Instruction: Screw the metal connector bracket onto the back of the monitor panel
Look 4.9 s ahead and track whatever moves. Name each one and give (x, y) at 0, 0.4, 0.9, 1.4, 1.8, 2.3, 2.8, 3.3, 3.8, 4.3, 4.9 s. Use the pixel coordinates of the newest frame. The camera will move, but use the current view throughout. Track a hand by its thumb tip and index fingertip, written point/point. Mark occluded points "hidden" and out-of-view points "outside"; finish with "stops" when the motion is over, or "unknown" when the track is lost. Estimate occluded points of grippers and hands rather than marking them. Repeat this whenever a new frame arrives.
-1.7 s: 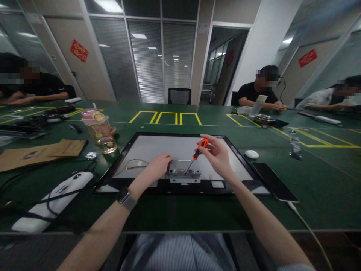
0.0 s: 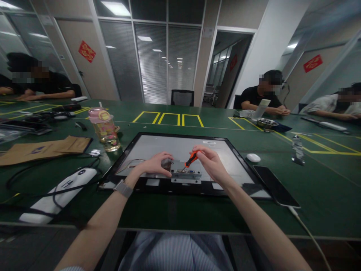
right hand: (197, 153)/(192, 151) (197, 153)/(193, 151) (197, 153)/(191, 147) (194, 157)/(189, 146) (199, 151)/(193, 144) (196, 153)/(191, 145) (197, 154)/(195, 150) (195, 154)/(192, 146) (194, 156)/(193, 144) (193, 157)/(191, 145) (190, 160)/(194, 146)

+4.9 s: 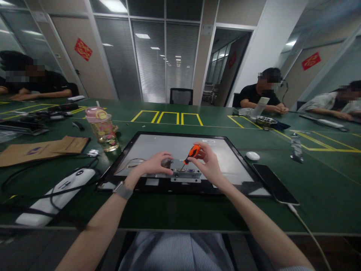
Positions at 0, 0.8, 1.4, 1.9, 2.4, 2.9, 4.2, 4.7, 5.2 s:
orange and black screwdriver: (188, 158) (188, 159) (192, 155) (217, 155) (210, 160) hidden (198, 155) (198, 156) (201, 158)
right hand: (189, 159)/(193, 145) (189, 159)/(191, 144) (196, 152)/(199, 138) (211, 152)/(207, 144) (201, 165)/(197, 153) (197, 177)/(192, 162) (197, 152)/(202, 141) (196, 154)/(201, 142) (203, 148)/(203, 144)

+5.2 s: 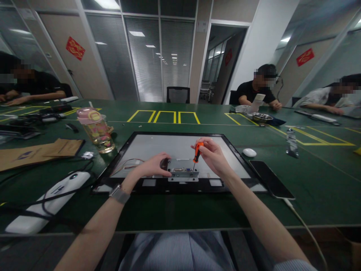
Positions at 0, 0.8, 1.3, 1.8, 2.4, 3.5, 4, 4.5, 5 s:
orange and black screwdriver: (196, 157) (197, 156) (198, 156) (199, 157) (197, 156) (195, 154) (198, 155) (196, 155) (204, 146)
right hand: (199, 146)/(199, 143) (203, 143)/(198, 140) (205, 141)/(201, 144) (204, 144)/(200, 146) (205, 142)/(200, 142) (197, 151)/(196, 137) (198, 152)/(196, 140) (198, 153)/(195, 140) (206, 141)/(209, 126)

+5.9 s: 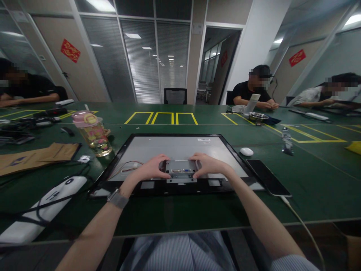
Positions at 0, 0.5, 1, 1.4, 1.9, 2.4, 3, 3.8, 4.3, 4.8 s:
metal connector bracket: (181, 171) (181, 165) (179, 163) (180, 163) (181, 168) (181, 169) stops
left hand: (170, 177)/(171, 163) (170, 171)/(171, 158) (170, 167)/(171, 155) (170, 167)/(171, 155) (170, 176)/(171, 160) (168, 177)/(171, 160) (171, 177)/(176, 166) (174, 177)/(177, 180) (172, 174)/(172, 175) (172, 170)/(173, 171)
right hand: (193, 178)/(188, 160) (193, 169)/(188, 155) (191, 167)/(190, 155) (191, 167)/(190, 156) (195, 174)/(191, 158) (195, 175)/(190, 160) (194, 177)/(189, 161) (199, 150)/(196, 146) stops

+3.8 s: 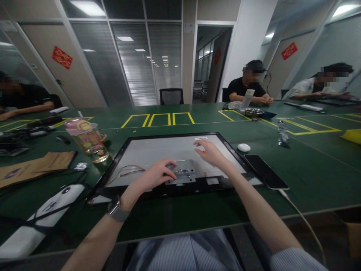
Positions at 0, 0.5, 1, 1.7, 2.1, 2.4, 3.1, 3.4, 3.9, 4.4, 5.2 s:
left hand: (172, 179)/(176, 181) (170, 176)/(171, 176) (171, 171)/(172, 172) (172, 174)/(173, 176) (172, 178)/(173, 180) (171, 178)/(172, 180) (169, 177)/(169, 181) (172, 177)/(171, 181) (169, 176)/(172, 180) (168, 178)/(169, 183) (168, 162)/(168, 165)
right hand: (197, 149)/(194, 145) (197, 150)/(194, 146) (197, 150)/(194, 146) (198, 150)/(194, 146) (198, 150)/(194, 147) (197, 150)/(193, 147) (197, 150)/(193, 148) (197, 151)/(193, 148) (196, 151)/(193, 149) (199, 150)/(195, 147) (207, 134)/(206, 128)

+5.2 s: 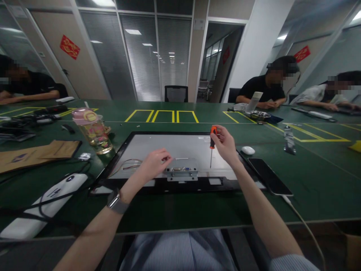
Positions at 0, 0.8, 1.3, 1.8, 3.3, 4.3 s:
orange and black screwdriver: (212, 145) (197, 153) (182, 167) (164, 152) (168, 158) (166, 157)
left hand: (172, 159)/(171, 162) (166, 161)/(174, 158) (185, 159)/(184, 154) (166, 150)/(160, 132) (168, 151)/(167, 146) (161, 141)/(164, 141)
right hand: (212, 134)/(212, 128) (197, 144)/(202, 137) (185, 154)/(189, 147) (188, 154)/(184, 155) (187, 158)/(182, 158) (192, 160)/(187, 157)

